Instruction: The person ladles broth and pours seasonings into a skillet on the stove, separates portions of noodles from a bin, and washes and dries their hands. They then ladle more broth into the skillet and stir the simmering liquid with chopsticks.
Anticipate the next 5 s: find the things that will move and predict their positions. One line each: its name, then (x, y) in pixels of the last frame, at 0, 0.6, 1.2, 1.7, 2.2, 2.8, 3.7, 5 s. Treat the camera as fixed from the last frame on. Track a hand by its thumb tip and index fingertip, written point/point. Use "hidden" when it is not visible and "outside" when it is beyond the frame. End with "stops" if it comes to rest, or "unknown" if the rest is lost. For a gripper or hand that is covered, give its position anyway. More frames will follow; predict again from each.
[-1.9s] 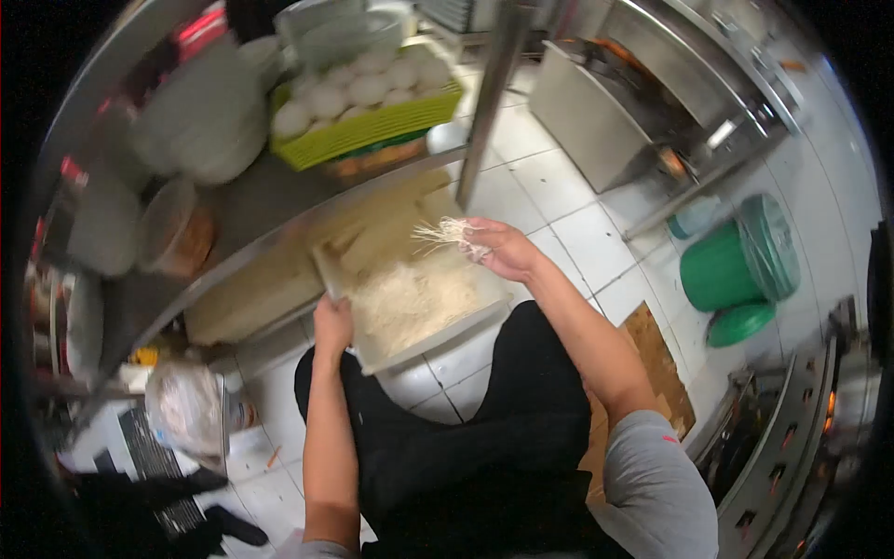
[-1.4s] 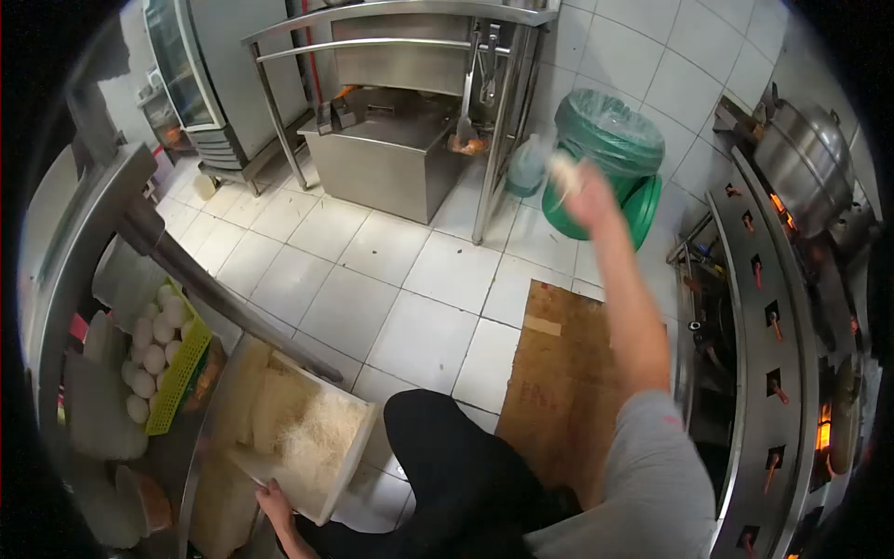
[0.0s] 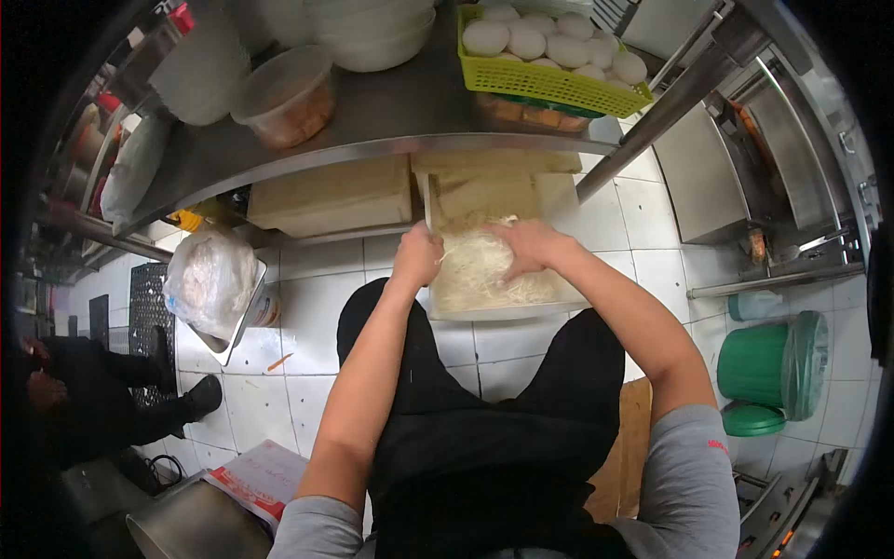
pile of pale noodles: (482, 266) (503, 265) (492, 273) (480, 271) (485, 264) (479, 263) (473, 269) (484, 272)
right hand: (506, 276)/(492, 237) (498, 250)/(501, 236) (484, 248)/(494, 246) (511, 293)/(505, 251) (511, 273)/(498, 223) (503, 281)/(488, 241) (491, 280)/(482, 234) (455, 276)/(455, 246)

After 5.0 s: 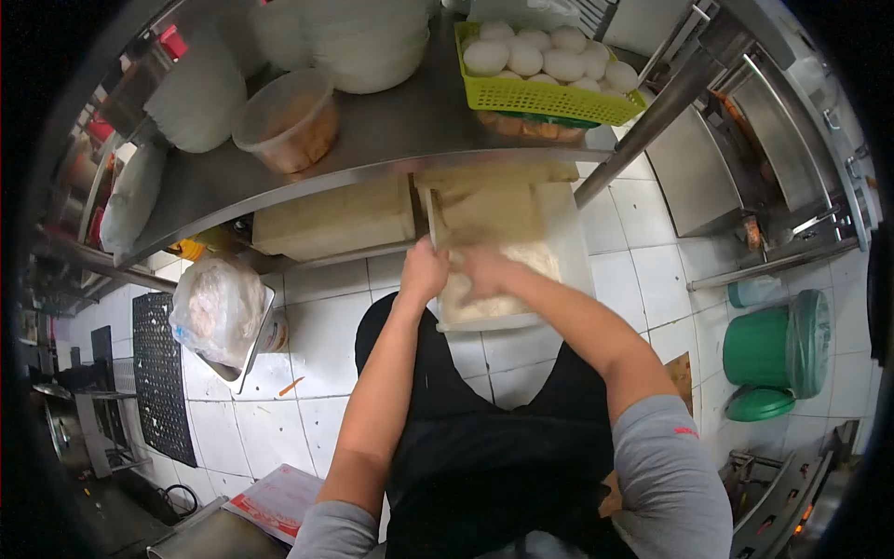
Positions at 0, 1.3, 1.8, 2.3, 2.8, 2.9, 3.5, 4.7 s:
white plastic noodle bin: (507, 256) (507, 255) (505, 254) (505, 255) (507, 255) (505, 256) (503, 257) (510, 238)
pile of pale noodles: (492, 284) (482, 286) (484, 287) (481, 289) (485, 288) (481, 284) (508, 266) (508, 266)
small clump of noodle scraps: hidden hidden hidden hidden hidden hidden (513, 234) (484, 320)
left hand: (443, 248)/(435, 244) (441, 249)/(436, 244) (441, 248)/(435, 243) (438, 249)/(433, 246) (441, 250)/(433, 246) (441, 249)/(434, 245) (443, 245)/(431, 242) (464, 176)/(476, 157)
right hand: (464, 290)/(461, 261) (494, 298)/(475, 270) (469, 287)/(457, 265) (465, 286)/(463, 252) (477, 291)/(463, 260) (499, 293)/(479, 256) (514, 248)/(509, 219) (482, 325)/(487, 319)

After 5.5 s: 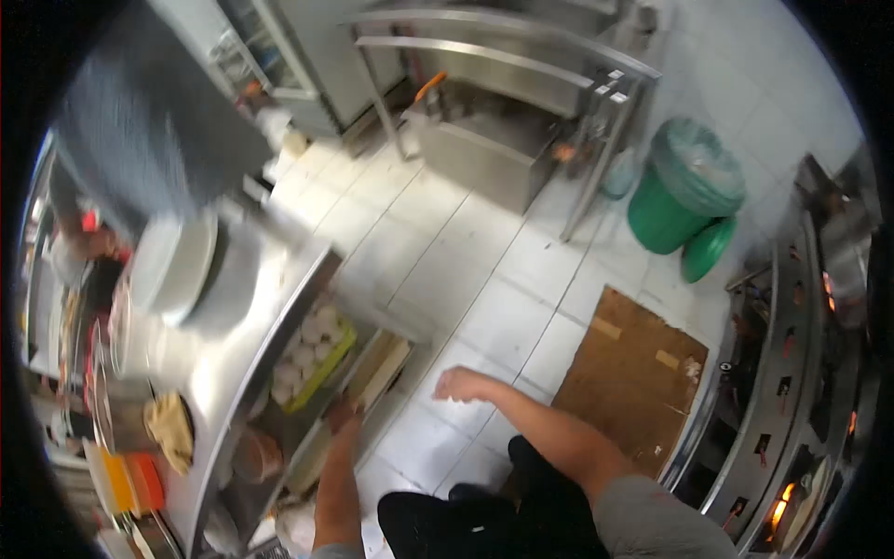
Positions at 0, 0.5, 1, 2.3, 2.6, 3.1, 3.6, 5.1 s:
white plastic noodle bin: (374, 380) (353, 377) stops
small clump of noodle scraps: (440, 393) (671, 326) (662, 35) hidden hidden hidden hidden hidden
left hand: (365, 406)/(343, 383) (448, 439)/(421, 420) (421, 446)/(402, 441) (504, 68)/(501, 86) outside outside outside outside
right hand: (433, 396)/(443, 398) (667, 310)/(668, 322) (657, 22)/(650, 30) outside outside outside outside outside

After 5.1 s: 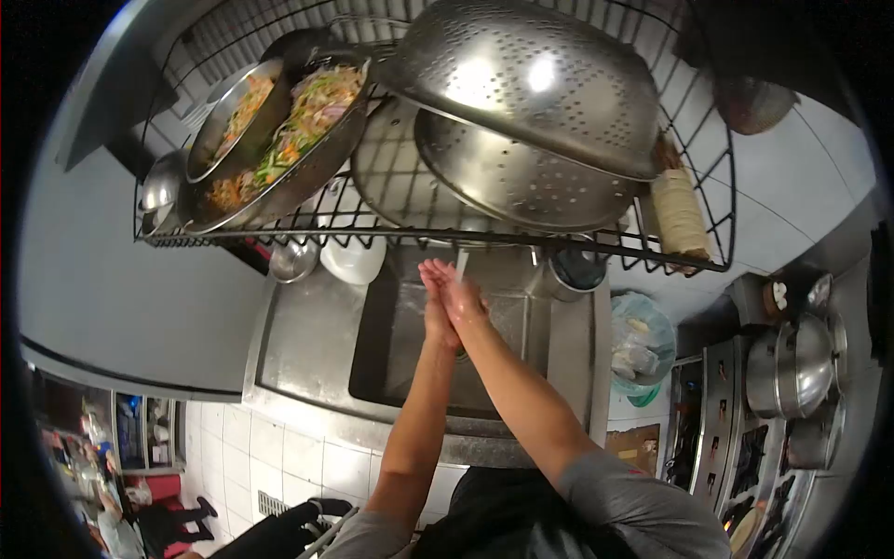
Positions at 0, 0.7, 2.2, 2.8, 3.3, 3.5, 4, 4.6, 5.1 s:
left hand: (432, 278)/(454, 275) (515, 236)/(517, 246) (650, 541)/(654, 534) outside unknown
right hand: (449, 260)/(432, 264) (511, 388)/(516, 374) outside outside unknown

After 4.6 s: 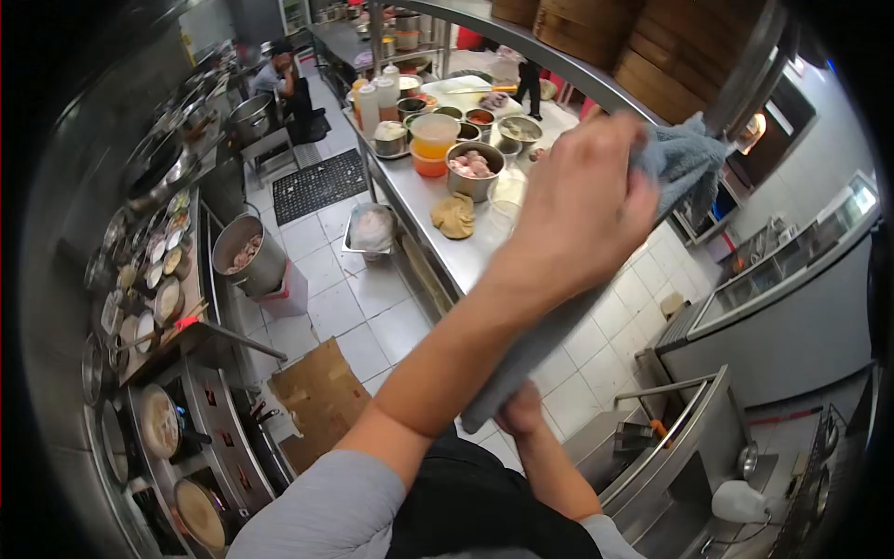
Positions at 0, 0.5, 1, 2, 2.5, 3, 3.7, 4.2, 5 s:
blue-gray towel: (594, 273) (606, 264) (617, 256) (639, 249) stops
black-handled skillet with broth and meat: (159, 421) (159, 421) (159, 421) (159, 421) (159, 421) (159, 421) (157, 423) (158, 413) (274, 294)
long steel ladle with wooden grip: hidden hidden hidden (141, 339) (141, 339) (135, 345) (136, 341) (163, 356) (319, 269)
left hand: (638, 173)/(631, 146) (560, 267)/(553, 254) (549, 262)/(532, 251) (333, 431)/(330, 435) (240, 430)/(225, 436) (235, 421)/(218, 424) (188, 426)/(194, 433) (194, 441)/(195, 450) (259, 392)/(250, 399)
right hand: (531, 378)/(496, 340) (562, 347)/(546, 321) (648, 333)/(617, 292) (547, 403)/(548, 411) (257, 369)/(263, 368) (143, 344)/(139, 342) (153, 343)/(148, 336) (173, 357)/(167, 345) (352, 347)/(353, 309)

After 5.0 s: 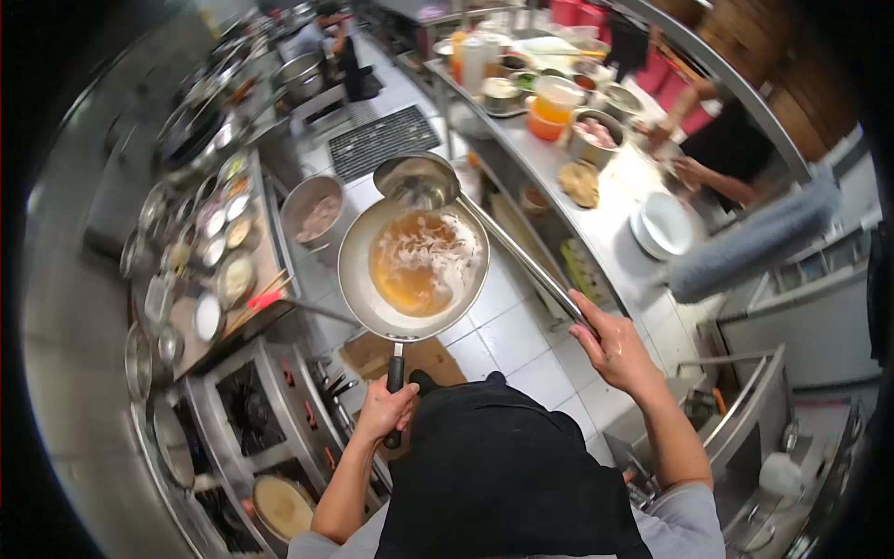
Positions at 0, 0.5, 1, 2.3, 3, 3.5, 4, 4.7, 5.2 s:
black-handled skillet with broth and meat: (413, 266) (547, 240) (562, 218) (580, 191) (559, 186) (542, 180) (538, 166) (560, 168) (572, 174)
long steel ladle with wooden grip: (503, 240) (616, 295) (613, 271) (690, 200) (687, 201) (673, 203) (621, 194) (624, 221) (682, 199)
left hand: (418, 386)/(405, 396) (506, 341)/(491, 343) (501, 289)/(486, 288) (528, 244)/(515, 241) (505, 243)/(492, 240) (487, 238)/(474, 237) (482, 225)/(468, 223) (505, 225)/(492, 223) (518, 228)/(506, 227)
right hand: (576, 332)/(576, 291) (641, 363)/(644, 341) (646, 322)/(643, 336) (707, 227)/(704, 238) (696, 224)/(691, 235) (673, 241)/(678, 237) (640, 265)/(652, 239) (652, 244)/(650, 260) (699, 225)/(698, 239)

